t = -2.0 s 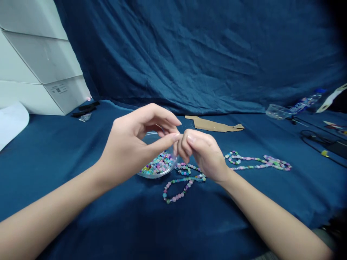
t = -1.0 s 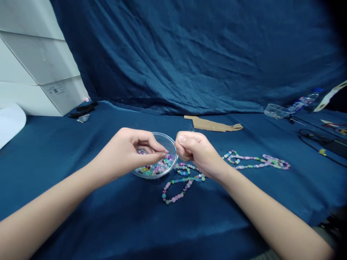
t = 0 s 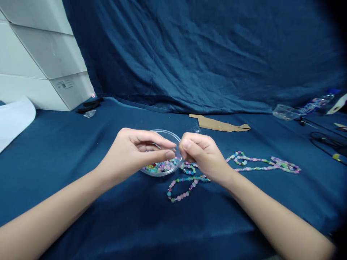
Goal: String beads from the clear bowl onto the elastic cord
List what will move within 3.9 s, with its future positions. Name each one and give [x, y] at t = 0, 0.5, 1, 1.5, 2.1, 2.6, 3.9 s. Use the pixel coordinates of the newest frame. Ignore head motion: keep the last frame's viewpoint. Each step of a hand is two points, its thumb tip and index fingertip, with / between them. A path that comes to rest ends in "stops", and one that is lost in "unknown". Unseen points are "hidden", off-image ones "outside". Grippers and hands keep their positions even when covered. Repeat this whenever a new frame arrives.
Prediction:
left hand: [176, 158]/[175, 147] [175, 154]/[173, 135] [162, 153]/[163, 150] [160, 148]/[158, 153] [173, 154]/[173, 145] [175, 159]/[174, 150] [174, 159]/[173, 149]
right hand: [181, 141]/[183, 160] [179, 141]/[173, 151] [195, 129]/[203, 146] [191, 129]/[202, 146] [187, 136]/[199, 154] [183, 141]/[193, 159] [183, 140]/[193, 158]

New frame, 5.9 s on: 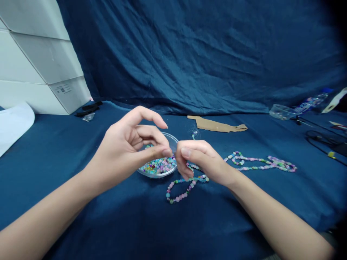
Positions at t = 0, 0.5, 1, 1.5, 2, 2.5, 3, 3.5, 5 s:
elastic cord strung with pastel beads: [188, 180] [191, 178] [193, 178] [197, 178] [190, 178] [189, 179] [189, 179] [189, 179] [196, 178]
left hand: [171, 151]/[163, 129] [187, 146]/[190, 132] [145, 142]/[143, 148] [160, 144]/[158, 149] [175, 162]/[176, 150] [174, 160]/[176, 148] [173, 166]/[171, 152] [172, 166]/[171, 150] [152, 147]/[150, 149]
right hand: [179, 150]/[186, 169] [186, 141]/[191, 158] [185, 139]/[191, 154] [186, 140]/[193, 154] [183, 141]/[189, 158] [179, 145]/[183, 161] [179, 145]/[181, 162] [175, 149]/[182, 164] [184, 135]/[189, 152]

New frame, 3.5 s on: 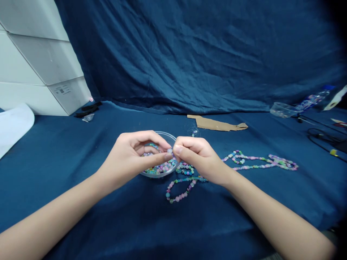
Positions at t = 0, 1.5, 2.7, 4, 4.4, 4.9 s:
left hand: [170, 166]/[169, 150] [151, 147]/[149, 149] [173, 156]/[172, 149] [168, 159]/[166, 147] [168, 158]/[164, 149] [167, 158]/[162, 150]
right hand: [173, 149]/[180, 164] [182, 135]/[188, 151] [182, 140]/[188, 155] [179, 146]/[184, 162] stops

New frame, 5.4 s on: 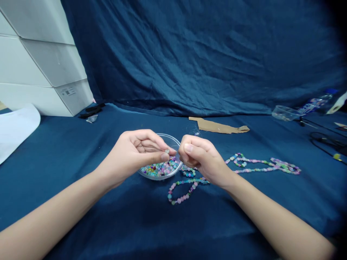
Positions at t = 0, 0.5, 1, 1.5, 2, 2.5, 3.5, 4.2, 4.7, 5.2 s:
elastic cord strung with pastel beads: [190, 181] [190, 181] [192, 181] [195, 180] [197, 179] [196, 179] [189, 181] stops
left hand: [170, 159]/[167, 150] [170, 156]/[166, 149] [171, 161]/[167, 143] [165, 149]/[165, 148] [162, 149]/[159, 152] [174, 158]/[169, 155] [170, 165]/[162, 162] [173, 160]/[165, 154] [174, 159]/[164, 155] [173, 160]/[173, 152]
right hand: [182, 145]/[187, 162] [179, 147]/[184, 163] [174, 150]/[172, 161] [193, 132]/[196, 148] [195, 128]/[199, 145] [186, 139]/[195, 157] [177, 151]/[187, 165] [185, 141]/[194, 158] [183, 144]/[193, 161] [182, 145]/[191, 160]

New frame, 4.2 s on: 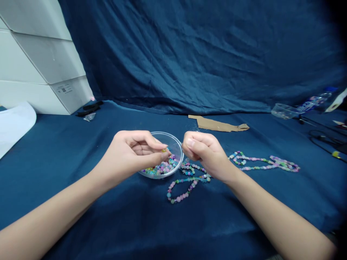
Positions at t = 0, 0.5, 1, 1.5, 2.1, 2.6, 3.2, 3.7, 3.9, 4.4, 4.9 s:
yellow bead: [164, 150] [164, 150] [167, 151] [167, 152] [167, 151] [173, 152] hidden hidden hidden hidden hidden
left hand: [171, 158]/[163, 153] [172, 157]/[163, 154] [172, 159]/[172, 150] [173, 159]/[172, 151] [172, 158]/[174, 149] [174, 156]/[177, 136] [160, 151]/[160, 155] [156, 158]/[159, 160] [155, 158]/[156, 162] [156, 151]/[154, 157] [178, 152]/[175, 150]
right hand: [184, 138]/[194, 157] [182, 141]/[192, 159] [181, 142]/[191, 159] [179, 145]/[188, 162] [176, 150]/[187, 165] [174, 150]/[172, 149] [199, 121]/[204, 139] [196, 124]/[204, 140] [195, 124]/[203, 140] [196, 124]/[204, 140] [190, 133]/[199, 149]

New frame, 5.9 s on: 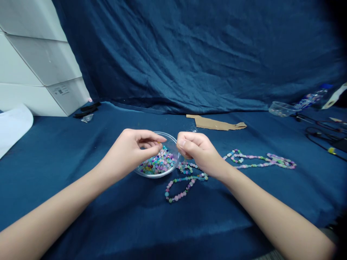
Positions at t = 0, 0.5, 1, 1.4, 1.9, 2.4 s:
left hand: [164, 148]/[167, 143] [172, 151]/[170, 145] [174, 154]/[171, 148] [174, 153]/[170, 148] [173, 157]/[172, 146] [175, 153]/[158, 140]
right hand: [177, 141]/[188, 153] [179, 138]/[187, 155] [180, 142]/[189, 159] [178, 143]/[188, 159] [173, 148]/[185, 162] [173, 149]/[172, 162]

